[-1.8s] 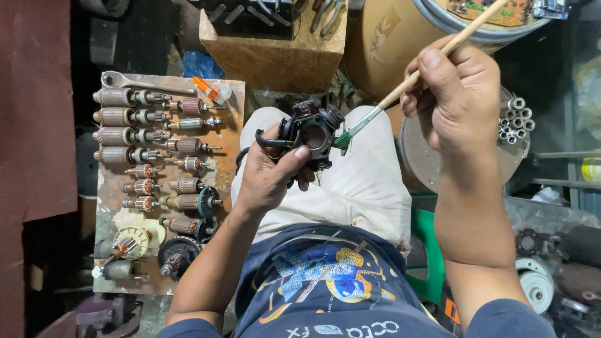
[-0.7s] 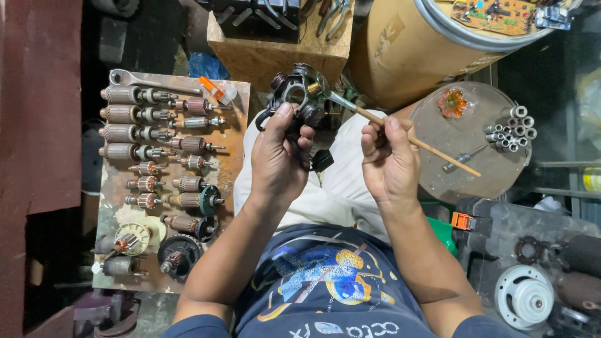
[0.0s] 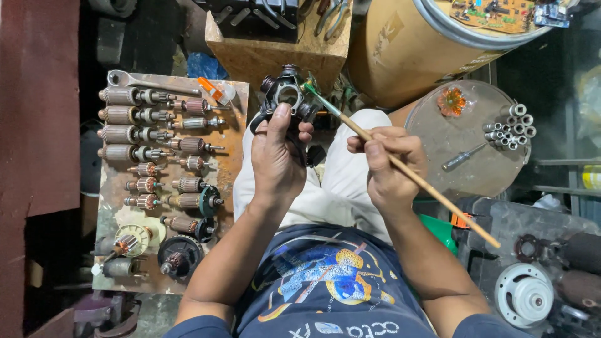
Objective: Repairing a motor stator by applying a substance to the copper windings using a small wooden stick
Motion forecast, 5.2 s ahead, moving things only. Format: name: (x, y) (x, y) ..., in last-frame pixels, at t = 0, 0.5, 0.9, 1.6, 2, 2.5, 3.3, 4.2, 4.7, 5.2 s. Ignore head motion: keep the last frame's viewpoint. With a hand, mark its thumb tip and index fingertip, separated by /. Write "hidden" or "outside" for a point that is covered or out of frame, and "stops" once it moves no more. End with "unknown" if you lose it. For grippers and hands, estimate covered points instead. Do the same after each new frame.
black motor stator with cable: (287, 97) (287, 98) (288, 100) (291, 101) (292, 104) (303, 116) (310, 127) (315, 134) (304, 135) (295, 125)
long wooden paintbrush with green bristles: (394, 161) (399, 179) (399, 185) (411, 185) (435, 183) (497, 137) (471, 137) (476, 134) stops
left hand: (281, 105)/(289, 110) (284, 105)/(290, 111) (286, 105)/(291, 112) (291, 108)/(294, 116) (291, 110)/(293, 117) (302, 126)/(301, 130) (306, 140)/(306, 135) (307, 146)/(308, 140) (292, 146)/(297, 141) (290, 138)/(291, 136)
right hand: (372, 141)/(381, 142) (370, 149)/(376, 149) (363, 150)/(369, 151) (364, 150)/(374, 149) (388, 151)/(398, 151) (499, 117)/(492, 122) (476, 128)/(470, 130) (371, 130)/(371, 108) (337, 138)/(333, 126) (338, 142)/(332, 133)

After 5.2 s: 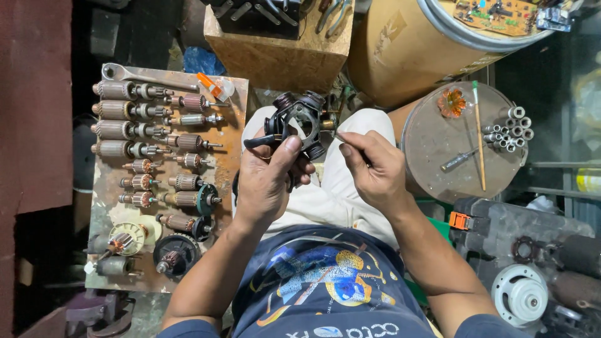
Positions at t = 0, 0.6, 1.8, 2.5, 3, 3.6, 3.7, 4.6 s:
black motor stator with cable: (300, 126) (305, 134) (302, 133) (304, 134) (307, 136) (307, 137) (303, 133) (308, 139)
small thin green-tipped stick: (344, 141) (350, 124) (348, 158) (344, 160) (358, 149) (350, 144) (346, 165) (358, 144)
left hand: (294, 138)/(295, 136) (300, 150)/(298, 148) (299, 143)/(299, 142) (300, 143)/(300, 143) (303, 148)/(302, 146) (303, 149)/(302, 145) (300, 147)/(299, 143) (305, 150)/(303, 147)
right hand: (343, 144)/(337, 135) (357, 127)/(349, 122) (356, 161)/(351, 164) (353, 160)/(348, 165) (367, 152)/(360, 157) (355, 144)/(351, 149) (356, 163)/(350, 169) (368, 146)/(361, 152)

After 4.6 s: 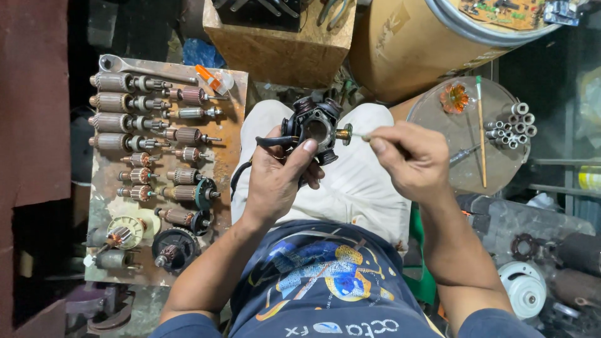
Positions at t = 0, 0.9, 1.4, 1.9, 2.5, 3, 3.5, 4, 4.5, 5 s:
small thin green-tipped stick: (366, 137) (359, 141) (356, 147) (360, 127) (355, 143) (357, 143) (360, 129) (354, 144) (361, 139) (352, 140)
right hand: (376, 140)/(369, 146) (367, 140)/(360, 147) (366, 149)/(360, 155) (371, 128)/(363, 135) (365, 143)/(358, 149) (369, 146)/(363, 152) (370, 130)/(364, 138) (363, 145)/(358, 151) (368, 138)/(363, 144) (357, 144)/(349, 147)

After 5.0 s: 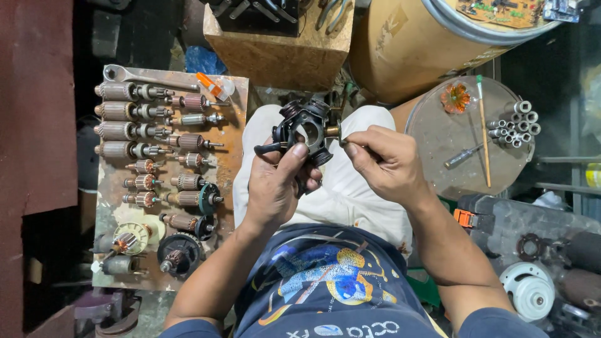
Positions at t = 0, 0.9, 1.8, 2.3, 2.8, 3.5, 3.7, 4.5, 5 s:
left hand: (302, 146)/(303, 142) (295, 146)/(297, 147) (306, 150)/(304, 151) (306, 151)/(304, 151) (308, 152)/(305, 150) (304, 150)/(302, 152) (298, 146)/(300, 149) (300, 146)/(298, 148) (301, 152)/(300, 154)
right hand: (350, 146)/(343, 150) (350, 145)/(344, 150) (356, 131)/(350, 139) (356, 131)/(350, 139) (356, 132)/(351, 140) (354, 134)/(349, 140) (349, 144)/(343, 150) (350, 151)/(344, 157) (352, 138)/(347, 145)

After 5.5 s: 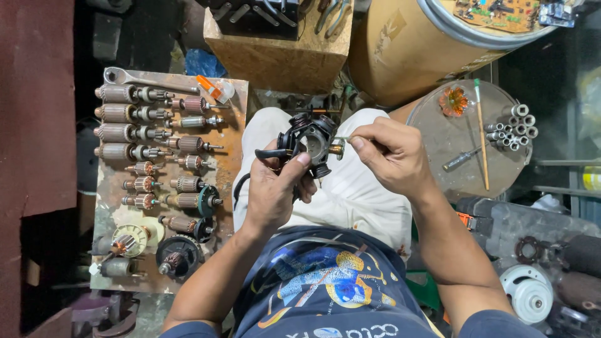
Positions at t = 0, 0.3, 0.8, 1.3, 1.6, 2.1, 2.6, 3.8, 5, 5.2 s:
small thin green-tipped stick: (348, 139) (343, 150) (346, 141) (349, 138) (345, 145) (346, 144) (342, 149) (343, 151) (352, 150) (356, 145)
left hand: (305, 152)/(302, 155) (302, 147)/(298, 149) (303, 153)/(301, 155) (306, 153)/(304, 155) (298, 148)/(300, 149) (309, 152)/(303, 149) (296, 151)/(297, 149) (305, 152)/(300, 150) (323, 167)/(313, 151) (322, 169)/(314, 156)
right hand: (355, 137)/(349, 143) (353, 150)/(347, 156) (353, 139)/(346, 146) (356, 136)/(351, 143) (349, 146)/(343, 153) (355, 143)/(348, 150) (349, 148)/(342, 154) (348, 150)/(344, 156) (361, 149)/(356, 155) (366, 144)/(361, 151)

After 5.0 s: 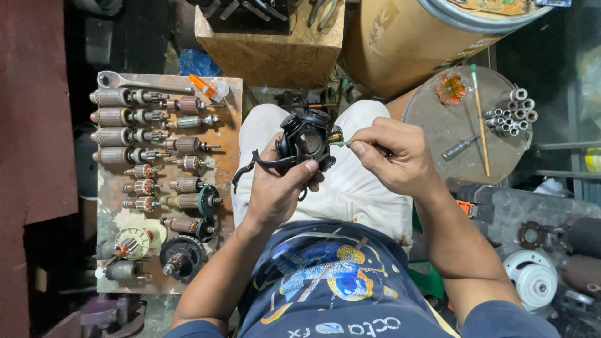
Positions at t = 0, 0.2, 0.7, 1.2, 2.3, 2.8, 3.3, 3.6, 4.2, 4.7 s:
small thin green-tipped stick: (346, 144) (350, 139) (344, 148) (340, 150) (346, 131) (344, 137) (342, 142) (344, 147) (346, 138) (346, 133)
left hand: (317, 162)/(307, 146) (316, 164)/(308, 152) (305, 158)/(301, 148) (302, 155)/(297, 148) (311, 160)/(303, 152) (309, 161)/(302, 151) (305, 158)/(299, 151) (304, 157)/(299, 150) (311, 159)/(303, 153) (310, 159)/(303, 153)

